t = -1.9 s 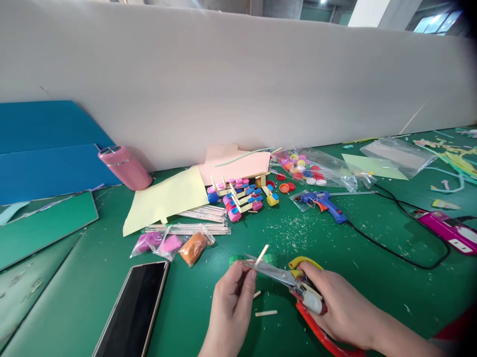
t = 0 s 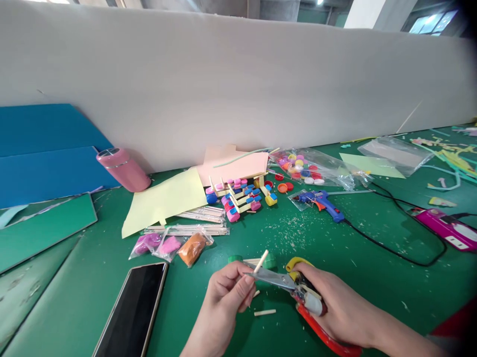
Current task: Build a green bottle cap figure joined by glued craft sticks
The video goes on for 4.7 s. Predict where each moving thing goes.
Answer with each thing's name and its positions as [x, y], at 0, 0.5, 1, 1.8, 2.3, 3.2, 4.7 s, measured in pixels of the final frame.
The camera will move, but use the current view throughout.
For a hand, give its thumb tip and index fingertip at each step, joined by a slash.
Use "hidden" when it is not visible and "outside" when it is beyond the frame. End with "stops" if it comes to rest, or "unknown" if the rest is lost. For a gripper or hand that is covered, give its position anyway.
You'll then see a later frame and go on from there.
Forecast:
scissors with red and yellow handles: [303, 294] [300, 291] [301, 292] [302, 291] [318, 249] [322, 250] [322, 250]
long wooden stick: [255, 272] [252, 268] [252, 269] [254, 270] [227, 252] [257, 269] [262, 269]
left hand: [255, 273]/[257, 285] [254, 267]/[254, 281] [253, 270]/[256, 283] [250, 273]/[256, 285] [228, 254]/[236, 258] [254, 274]/[258, 273] [256, 276]/[259, 272]
right hand: [303, 303]/[298, 290] [301, 304]/[295, 291] [301, 303]/[297, 290] [304, 304]/[299, 293] [327, 260]/[326, 238] [268, 269]/[265, 271] [269, 272]/[265, 276]

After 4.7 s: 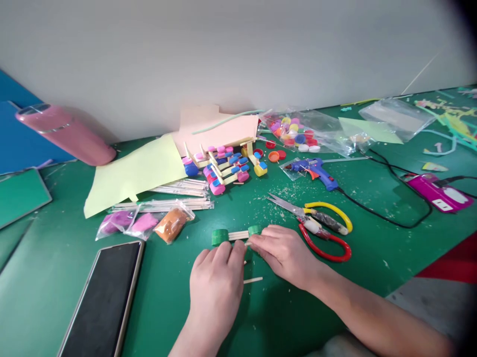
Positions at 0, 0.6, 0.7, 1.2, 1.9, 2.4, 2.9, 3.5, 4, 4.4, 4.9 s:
scissors with red and yellow handles: [310, 221] [310, 221] [310, 221] [310, 221] [310, 221] [309, 221] [303, 237] [294, 261] [296, 262] [295, 264] [299, 272]
long wooden stick: [246, 244] [239, 249] [237, 250] [230, 255] [226, 269] [213, 265] [206, 268] [203, 271] [205, 271] [207, 272] [211, 276]
short wooden stick: hidden hidden [275, 262] [264, 256] [248, 249] [232, 247] [228, 250] [226, 256] [228, 257] [229, 257] [236, 262]
left hand: [240, 252]/[243, 246] [248, 259]/[255, 263] [244, 256]/[250, 257] [249, 254]/[253, 250] [252, 251]/[258, 264] [233, 247]/[236, 260] [228, 251]/[236, 256] [225, 256]/[232, 263] [226, 258]/[234, 262] [225, 258]/[235, 265] [231, 264]/[240, 272]
right hand: [253, 247]/[250, 250] [265, 262]/[259, 275] [269, 252]/[257, 264] [265, 242]/[251, 246] [297, 243]/[283, 228] [327, 234]/[320, 214] [292, 254]/[288, 230] [295, 281]/[284, 247] [296, 281]/[285, 245] [297, 284]/[282, 248] [291, 292]/[290, 274]

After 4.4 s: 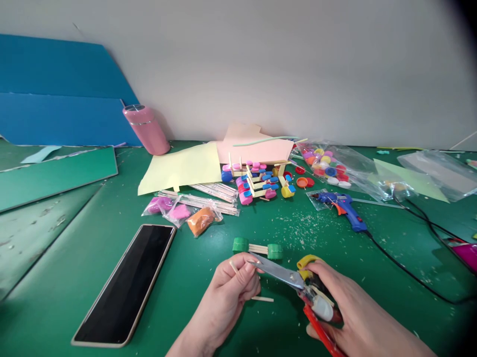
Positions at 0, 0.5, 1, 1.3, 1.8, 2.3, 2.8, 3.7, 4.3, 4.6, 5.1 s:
scissors with red and yellow handles: [312, 295] [315, 304] [314, 304] [315, 305] [317, 307] [315, 309] [318, 292] [311, 307] [311, 303] [314, 305] [316, 306]
long wooden stick: [236, 270] [238, 275] [238, 273] [238, 273] [242, 274] [241, 275] [244, 274] hidden hidden hidden hidden
short wooden stick: [257, 263] [262, 270] [261, 270] [259, 269] [264, 270] [263, 272] [266, 270] [254, 274] [258, 266] stops
left hand: [253, 263]/[261, 273] [258, 270]/[264, 281] [258, 265]/[268, 283] [258, 267]/[267, 286] [263, 273]/[269, 282] [261, 272]/[270, 284] [263, 269]/[273, 287] [252, 275]/[267, 267] [262, 273]/[271, 279] [260, 275]/[271, 279] [259, 274]/[269, 286]
right hand: [312, 316]/[301, 273] [306, 322]/[306, 302] [299, 313]/[307, 309] [307, 327]/[315, 308] [311, 334]/[317, 311] [305, 331]/[314, 313] [301, 307]/[312, 301] [305, 324]/[308, 301] [305, 323]/[309, 302] [311, 325]/[312, 304] [312, 326]/[311, 303]

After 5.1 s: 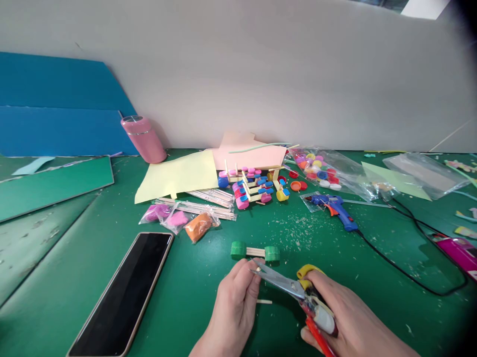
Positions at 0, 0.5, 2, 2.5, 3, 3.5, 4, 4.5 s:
scissors with red and yellow handles: [312, 304] [311, 304] [315, 302] [317, 305] [318, 307] [316, 298] [318, 301] [326, 250]
short wooden stick: [258, 270] [260, 271] [261, 274] [263, 278] [264, 281] [267, 281] [270, 286] [225, 252]
left hand: [257, 276]/[266, 287] [258, 277]/[269, 279] [262, 281]/[267, 296] [263, 282]/[267, 302] [264, 289]/[273, 300] [266, 288]/[278, 293] [272, 291]/[282, 303] [227, 246]/[234, 253]
right hand: [310, 325]/[308, 302] [309, 328]/[306, 304] [312, 321]/[315, 303] [311, 328]/[319, 309] [307, 324]/[320, 310] [305, 319]/[320, 307] [311, 324]/[322, 311] [334, 259]/[337, 242]

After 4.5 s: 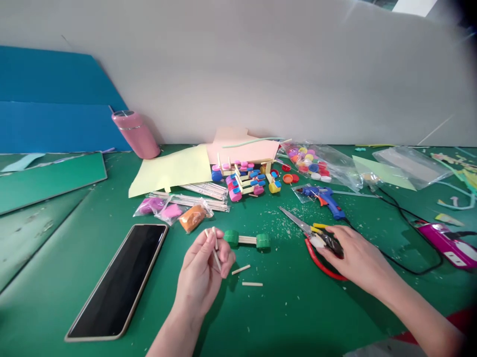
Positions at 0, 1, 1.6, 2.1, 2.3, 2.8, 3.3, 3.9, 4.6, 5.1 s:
short wooden stick: [215, 238] [236, 252] [243, 250] [231, 258] [225, 256] [224, 235] [241, 243] [260, 273] [246, 258] [246, 254]
short wooden stick: [241, 270] [241, 270] [241, 270] [254, 283] [255, 281] [254, 279] [258, 276] [259, 273] [259, 270] [254, 251]
left hand: [217, 233]/[223, 238] [239, 243]/[245, 246] [248, 249]/[246, 256] [229, 260]/[230, 268] [226, 255]/[227, 261] [225, 237]/[226, 240] [243, 246]/[243, 252] [258, 276]/[261, 283] [246, 262]/[248, 269] [250, 257]/[250, 263]
right hand: [321, 245]/[324, 230] [260, 276]/[249, 279] [263, 279]/[256, 279] [262, 277]/[255, 279] [259, 276]/[254, 278] [255, 274]/[246, 273] [261, 274]/[257, 278] [265, 274]/[264, 281] [267, 271]/[263, 276] [262, 266]/[257, 268]

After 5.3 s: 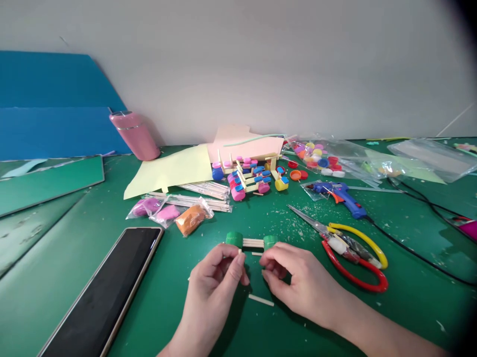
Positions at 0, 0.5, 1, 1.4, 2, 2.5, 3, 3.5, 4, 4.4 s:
short wooden stick: [240, 253] [240, 253] [242, 254] [246, 259] [256, 264] [249, 262] [243, 261] stops
short wooden stick: [259, 254] [257, 254] [267, 274] [264, 265] [259, 263] [253, 267] [248, 264] stops
green bottle caps joined by sticks: [253, 243] [253, 243] [253, 243] [253, 243] [253, 243] [253, 243] [253, 231] [254, 237] stops
left hand: [246, 256]/[246, 265] [244, 256]/[244, 266] [245, 256]/[245, 266] [253, 262]/[250, 269] [263, 271]/[262, 275] [257, 264]/[255, 278] [252, 260]/[246, 273] stops
right hand: [271, 272]/[262, 275] [270, 265]/[255, 258] [280, 278]/[274, 286] [263, 267]/[266, 274] [258, 269]/[250, 271] [261, 265]/[247, 272] [269, 241]/[264, 220] [271, 246]/[263, 236] [274, 244]/[264, 219] [270, 256]/[261, 230]

